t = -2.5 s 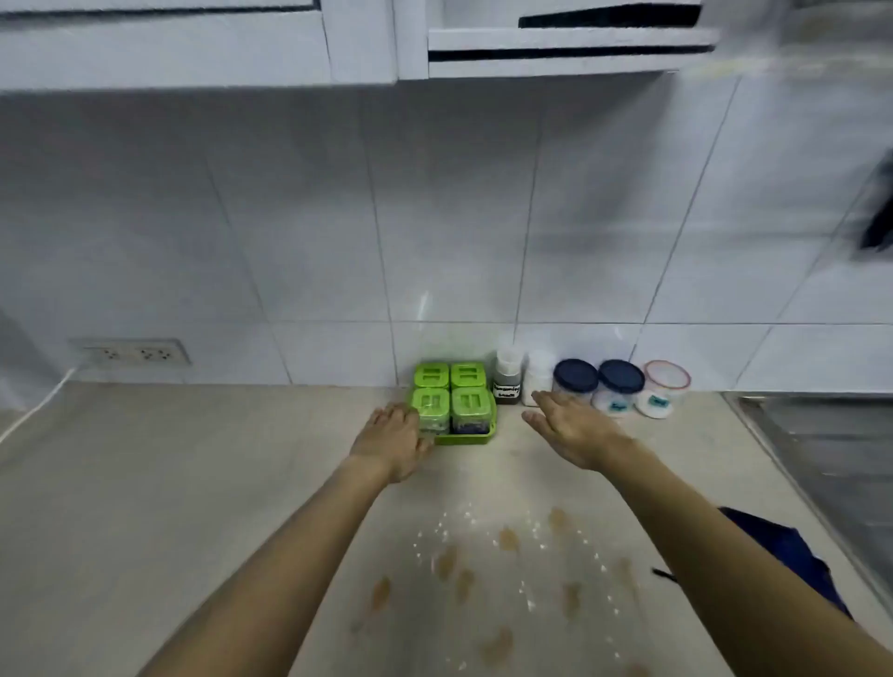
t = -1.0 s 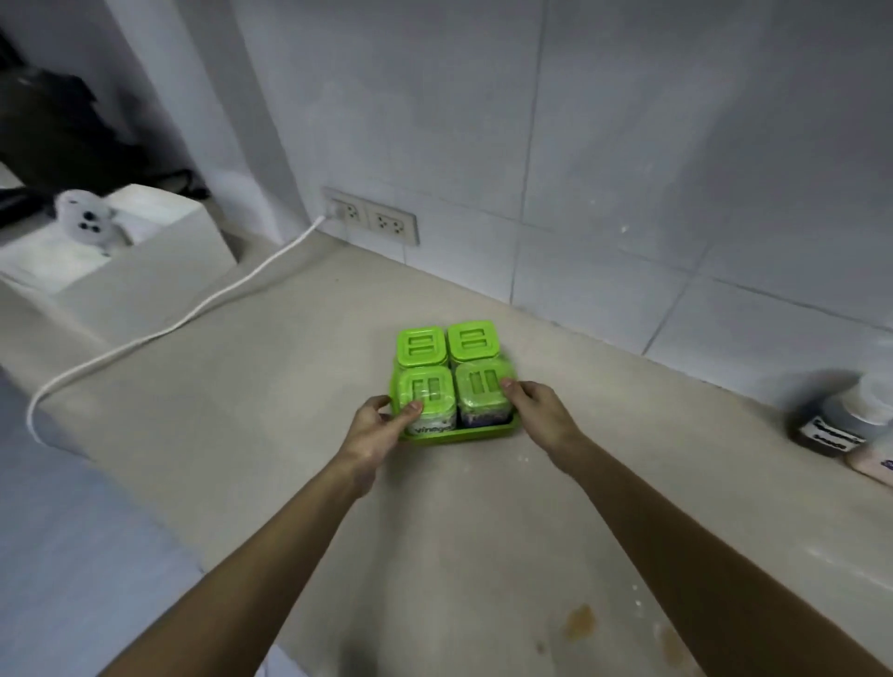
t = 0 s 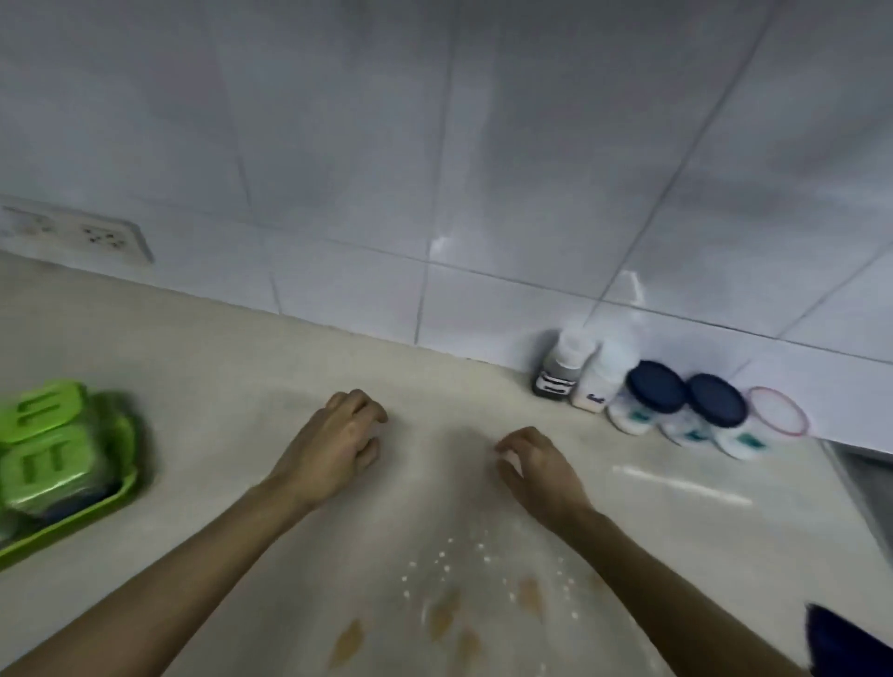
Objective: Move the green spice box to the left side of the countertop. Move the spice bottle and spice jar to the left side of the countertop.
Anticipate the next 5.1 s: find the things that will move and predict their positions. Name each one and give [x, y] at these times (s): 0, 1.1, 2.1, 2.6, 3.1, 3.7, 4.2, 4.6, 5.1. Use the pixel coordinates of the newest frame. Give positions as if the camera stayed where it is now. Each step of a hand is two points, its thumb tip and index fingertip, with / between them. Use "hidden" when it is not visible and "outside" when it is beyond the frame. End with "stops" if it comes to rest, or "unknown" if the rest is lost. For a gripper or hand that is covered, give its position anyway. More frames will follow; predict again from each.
dark sauce bottle with white cap: [562, 366] [418, 381] [138, 372] [126, 368] stops
white salt bottle: [604, 375] [473, 368] [188, 364] [187, 356] stops
spice jar with blue lid: [646, 398] [646, 398] [646, 398] [646, 398] [657, 398] [514, 401] [194, 433] [169, 427] [164, 426]
spice jar with blue lid: [705, 410] [705, 410] [705, 410] [705, 410] [699, 410] [585, 401] [283, 408] [234, 401] [245, 399]
left hand: [388, 436]/[393, 419] [425, 378]/[414, 341] [126, 365]/[107, 318] [433, 418]/[436, 391] [677, 413]/[655, 365] [540, 414]/[512, 362] [206, 439]/[159, 397] [182, 431]/[134, 394] [434, 515]/[436, 497]
right hand: [514, 462]/[510, 451] [466, 359]/[478, 323] [181, 356]/[192, 316] [539, 405]/[541, 382] [705, 430]/[716, 387] [585, 429]/[591, 367] [265, 436]/[282, 368] [210, 426]/[237, 361] [509, 485]/[517, 469]

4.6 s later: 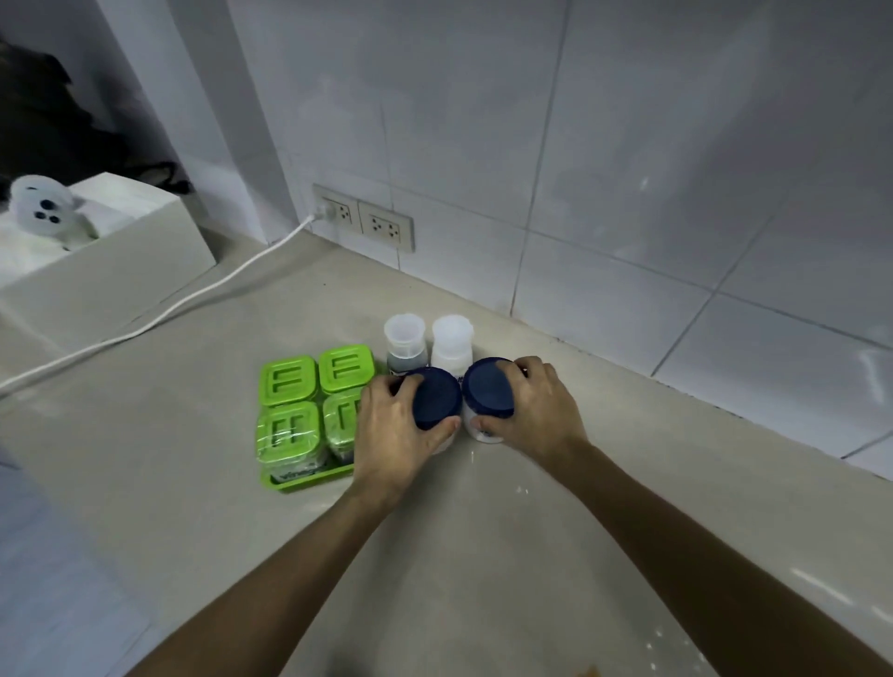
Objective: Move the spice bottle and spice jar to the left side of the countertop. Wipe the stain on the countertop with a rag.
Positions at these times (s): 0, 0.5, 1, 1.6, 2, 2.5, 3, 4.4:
clear jar with red-rimmed lid: outside outside outside outside [660, 498] [448, 459] stops
left hand: [455, 417]/[419, 373] [718, 599]/[717, 575] outside outside [516, 576]/[522, 550] [424, 604]/[433, 577] outside outside
right hand: [475, 419]/[501, 361] [814, 596]/[817, 575] outside outside [620, 533]/[673, 454] [404, 494]/[474, 431] outside outside

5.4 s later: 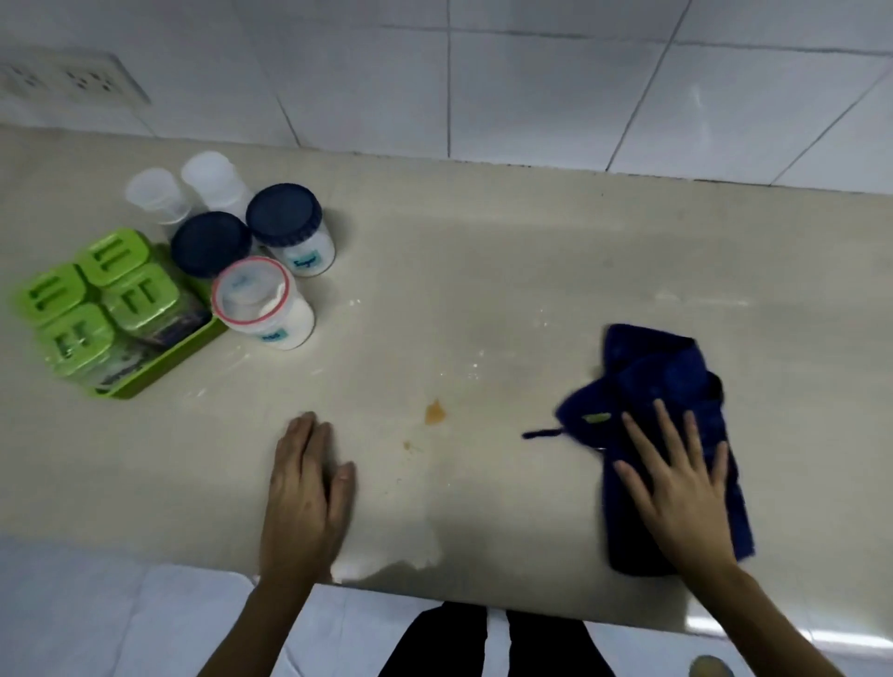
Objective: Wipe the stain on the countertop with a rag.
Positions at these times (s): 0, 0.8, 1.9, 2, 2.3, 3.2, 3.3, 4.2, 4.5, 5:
dark blue rag: [667, 440] [602, 387] [556, 398] [641, 399] [706, 380] [640, 431] [677, 453] [869, 435] [586, 410] [655, 444]
left hand: [346, 464]/[326, 428] [335, 459]/[307, 417] [415, 459]/[394, 411] [454, 448]/[432, 402] [465, 439]/[439, 399] [544, 470]/[506, 424] [545, 470]/[505, 425] [478, 474]/[457, 429] [361, 468]/[340, 435] [326, 464]/[303, 432]
right hand: [612, 460]/[624, 421] [530, 406]/[547, 367] [528, 418]/[533, 377] [628, 411]/[640, 374] [645, 369]/[670, 344] [605, 450]/[607, 408] [631, 471]/[630, 428] [801, 430]/[813, 404] [527, 430]/[543, 390] [580, 446]/[612, 415]

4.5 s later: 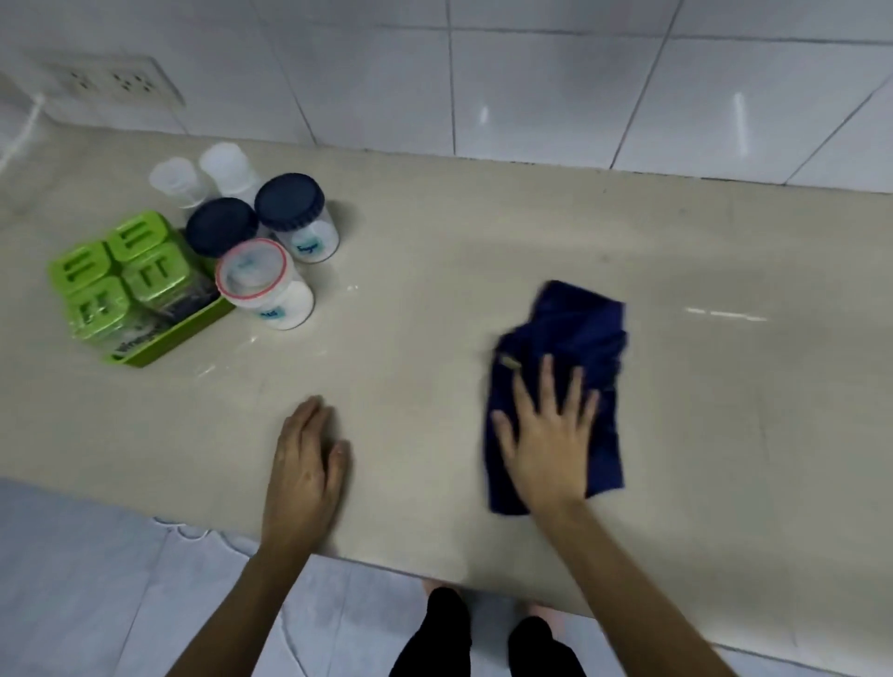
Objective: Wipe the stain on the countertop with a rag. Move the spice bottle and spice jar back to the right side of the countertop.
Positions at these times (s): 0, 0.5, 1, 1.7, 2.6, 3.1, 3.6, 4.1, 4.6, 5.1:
clear jar with red-rimmed lid: [264, 283] [264, 283] [264, 283] [264, 283] [264, 283] [264, 283] [274, 282] [504, 253] [794, 173] [803, 178]
dark blue rag: [561, 395] [692, 440] [598, 436] [448, 416] [843, 504] [849, 446] stops
left hand: [340, 440]/[326, 410] [307, 433]/[290, 403] [321, 443]/[308, 417] [387, 467]/[374, 419] [628, 507]/[609, 464] [326, 426]/[321, 402] [261, 389]/[246, 366] [443, 350]/[438, 323] [614, 301]/[603, 283] [619, 300]/[604, 281]
right hand: [506, 415]/[527, 378] [556, 432]/[595, 407] [530, 450]/[547, 411] [446, 462]/[456, 417] outside [471, 438]/[477, 409] [225, 317]/[244, 252] [479, 271]/[511, 216] [772, 178]/[829, 134] [786, 191]/[849, 142]

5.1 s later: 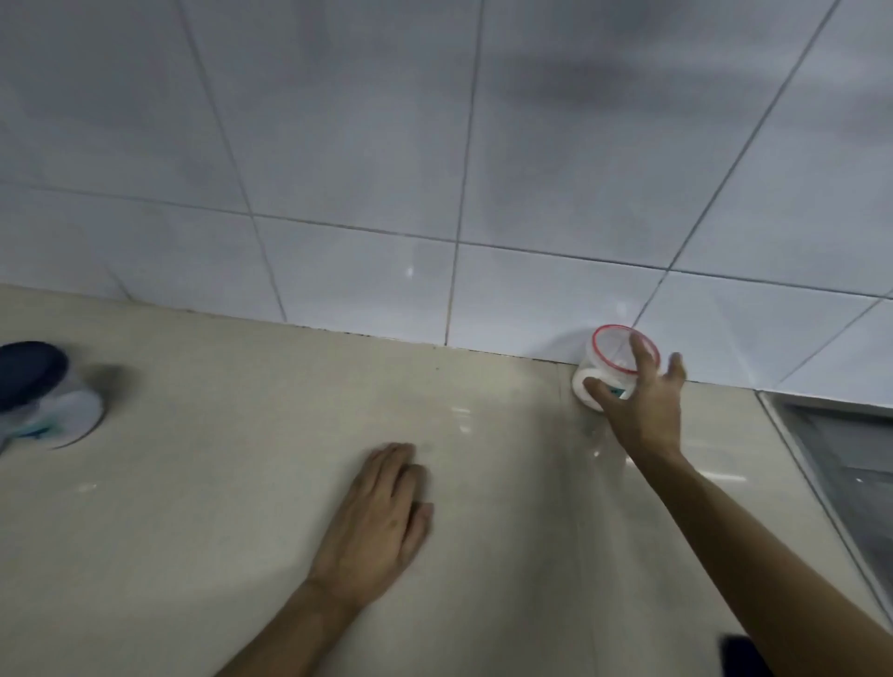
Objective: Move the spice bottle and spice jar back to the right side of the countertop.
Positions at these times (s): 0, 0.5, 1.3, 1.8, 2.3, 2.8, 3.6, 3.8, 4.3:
dark sauce bottle with white cap: outside outside outside outside outside outside outside outside [325, 325]
white salt bottle: outside outside outside outside outside outside outside [42, 346] [418, 318]
spice jar with blue lid: outside outside outside [356, 344] [499, 341] [432, 331] stops
spice jar with blue lid: [45, 394] [45, 394] [133, 380] [509, 346] [547, 355] stops
left hand: [426, 508]/[416, 479] outside outside [389, 373]/[372, 313] [505, 365]/[489, 310] [250, 402]/[257, 380] outside outside [329, 321]/[338, 283]
right hand: [591, 383]/[634, 341] [155, 453]/[163, 407] [67, 415]/[112, 341] [487, 354]/[524, 315] [529, 365]/[562, 328] [367, 401]/[374, 376] outside [33, 344]/[52, 296] [400, 313]/[413, 268]

